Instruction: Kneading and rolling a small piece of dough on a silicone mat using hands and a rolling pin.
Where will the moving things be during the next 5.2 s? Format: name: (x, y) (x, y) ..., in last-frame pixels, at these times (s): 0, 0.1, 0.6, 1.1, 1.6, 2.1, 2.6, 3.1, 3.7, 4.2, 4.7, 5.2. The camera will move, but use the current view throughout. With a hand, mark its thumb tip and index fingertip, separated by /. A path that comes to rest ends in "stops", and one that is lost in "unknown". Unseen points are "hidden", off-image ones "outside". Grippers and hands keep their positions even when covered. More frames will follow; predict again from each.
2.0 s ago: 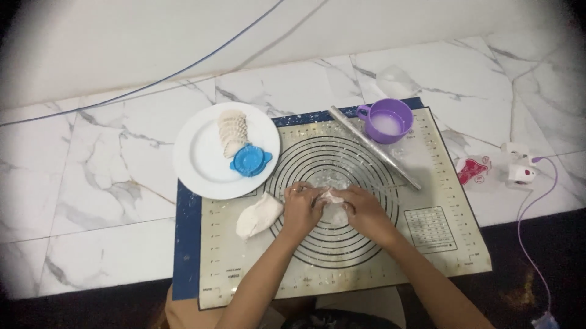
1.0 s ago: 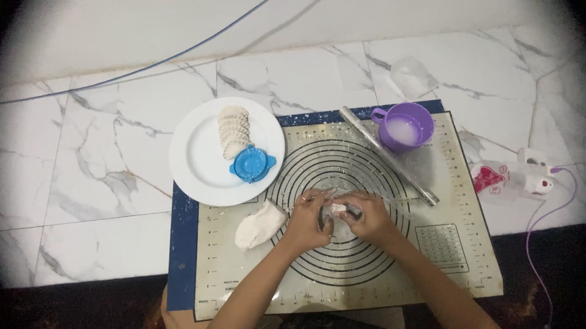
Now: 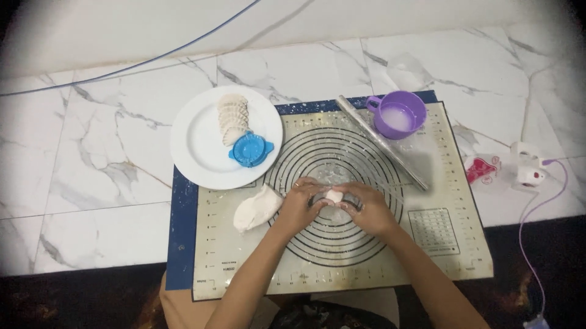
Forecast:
small piece of white dough: (334, 196) (333, 196) (333, 195) (336, 196) (337, 201) (339, 198) (337, 203) hidden hidden (339, 205) (340, 210) (320, 187)
metal rolling pin: (383, 143) (383, 143) (383, 143) (383, 143) (383, 143) (383, 143) (383, 143) (383, 143) (383, 143) (381, 146) (375, 147) (345, 136)
left hand: (328, 202)/(328, 190) (328, 202)/(327, 190) (331, 194)/(327, 192) (334, 205)/(330, 198) (335, 205)/(333, 196) (331, 199)/(338, 193) (336, 212)/(332, 190) (295, 191)/(287, 179) (292, 192)/(285, 181) (339, 204)/(332, 186) (342, 220)/(343, 199) (324, 190)/(317, 184)
right hand: (338, 202)/(335, 188) (338, 201)/(335, 188) (338, 198)/(334, 190) (345, 207)/(339, 194) (345, 205)/(337, 196) (345, 210)/(344, 193) (341, 209)/(336, 194) (303, 162)/(322, 134) (296, 182)/(303, 150) (384, 162)/(392, 152) (392, 174)/(397, 160) (351, 168)/(356, 159)

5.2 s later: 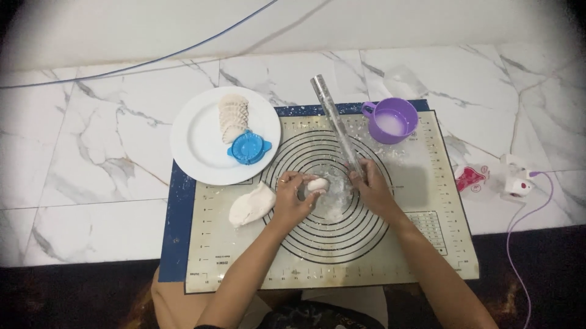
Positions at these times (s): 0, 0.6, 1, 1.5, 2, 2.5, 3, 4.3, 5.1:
small piece of white dough: (318, 186) (331, 190) (338, 194) stops
metal rolling pin: (343, 139) (358, 173) (344, 203) (348, 188) (349, 205) (346, 193) (345, 195) stops
left hand: (322, 189)/(315, 182) (337, 202)/(334, 183) (337, 179)/(317, 145) (335, 157)/(307, 131) (337, 183)/(308, 155) (327, 162)/(298, 140) (329, 173)/(298, 145) (328, 179)/(297, 152) (329, 179)/(299, 154)
right hand: (348, 169)/(353, 162) (378, 205)/(380, 190) (363, 214)/(364, 200) (366, 167)/(375, 133) (365, 191)/(384, 160) (367, 170)/(386, 139) (369, 171)/(381, 142) (361, 181)/(378, 153) (358, 178)/(380, 149)

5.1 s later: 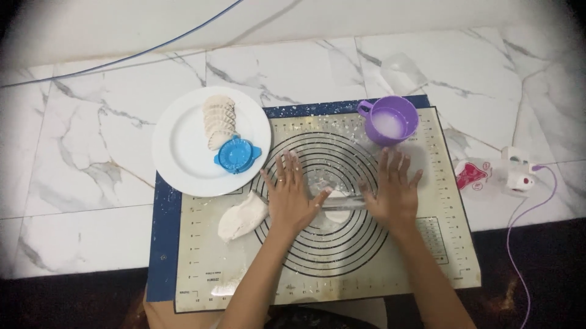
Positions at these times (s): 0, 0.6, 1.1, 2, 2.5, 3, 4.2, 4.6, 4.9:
metal rolling pin: (344, 202) (342, 197) (346, 216) (345, 203) (343, 207) (345, 197) (345, 205) (347, 224) (342, 209)
left hand: (330, 186)/(297, 158) (327, 175)/(294, 148) (341, 214)/(299, 180) (337, 187)/(298, 162) (344, 202)/(300, 169) (338, 184)/(298, 154) (339, 197)/(307, 161) (341, 237)/(299, 197) (339, 206)/(303, 172)
right hand: (361, 181)/(385, 149) (358, 168)/(382, 137) (368, 205)/(388, 175) (360, 185)/(379, 153) (361, 193)/(381, 159) (358, 176)/(379, 143) (354, 192)/(376, 158) (362, 228)/(381, 192) (355, 199)/(370, 165)

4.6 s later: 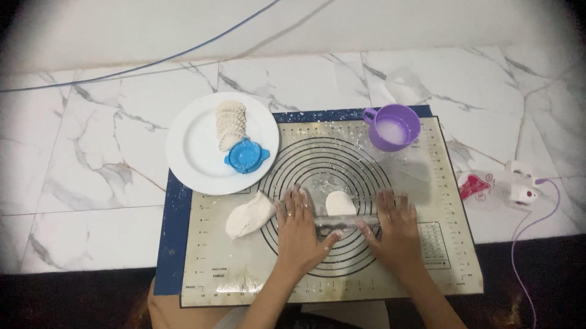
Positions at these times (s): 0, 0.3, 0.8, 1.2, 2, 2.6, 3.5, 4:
metal rolling pin: (347, 221) (343, 207) (343, 198) (348, 217) (342, 196) (346, 218) (342, 205) (346, 215)
left hand: (341, 231)/(303, 194) (340, 203)/(306, 172) (335, 186)/(303, 159) (343, 224)/(306, 188) (336, 185)/(304, 154) (344, 235)/(305, 194) (337, 207)/(302, 173) (340, 223)/(307, 187)
right hand: (362, 227)/(380, 193) (356, 200)/(370, 168) (350, 187)/(370, 153) (361, 218)/(376, 187) (350, 182)/(370, 150) (358, 221)/(372, 191) (355, 199)/(368, 173) (361, 216)/(375, 187)

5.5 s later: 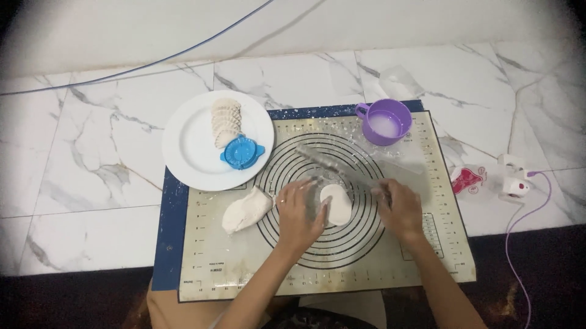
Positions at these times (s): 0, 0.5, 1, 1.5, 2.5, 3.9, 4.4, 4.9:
small piece of white dough: (336, 205) (336, 205) (336, 205) (336, 205) (333, 203) (331, 189) (331, 186) (337, 192)
left hand: (332, 201)/(316, 184) (338, 185)/(314, 151) (330, 187)/(308, 150) (324, 175)/(297, 150) (329, 186)/(323, 173) (331, 186)/(331, 182) (334, 177)/(328, 172) (316, 188)/(303, 179)
right hand: (377, 194)/(379, 184) (372, 175)/(381, 171) (388, 170)/(391, 158) (391, 168)/(390, 162) (372, 196)/(362, 191) (392, 207)/(385, 200) (404, 176)/(406, 173) (374, 186)/(376, 170)

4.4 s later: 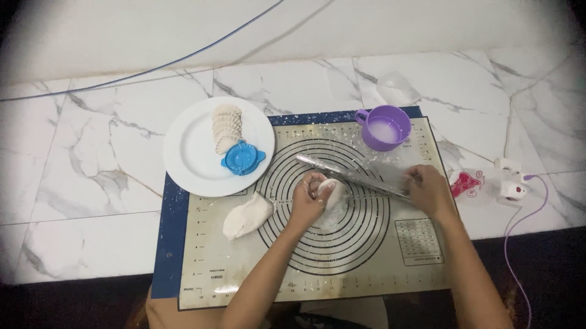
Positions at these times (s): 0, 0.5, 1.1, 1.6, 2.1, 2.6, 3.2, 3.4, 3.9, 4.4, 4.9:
metal rolling pin: (353, 177) (350, 174) (342, 204) (339, 192) (340, 208) (340, 191) (342, 211) (340, 202) (339, 196) (339, 210) (336, 192)
left hand: (335, 184)/(328, 178) (316, 195)/(303, 185) (330, 180)/(310, 153) (331, 157)/(306, 132) (327, 190)/(301, 161) (330, 154)/(304, 130) (331, 197)/(302, 166) (331, 179)/(302, 151) (328, 166)/(302, 144) (328, 195)/(300, 167) (326, 156)/(296, 135)
right hand: (404, 181)/(405, 178) (374, 191)/(376, 175) (361, 211)/(364, 191) (359, 182)/(364, 155) (354, 210)/(365, 181) (358, 172)/(375, 141) (356, 212)/(375, 181) (358, 188)/(371, 159) (354, 181)/(372, 149) (351, 210)/(372, 181) (352, 173)/(382, 145)

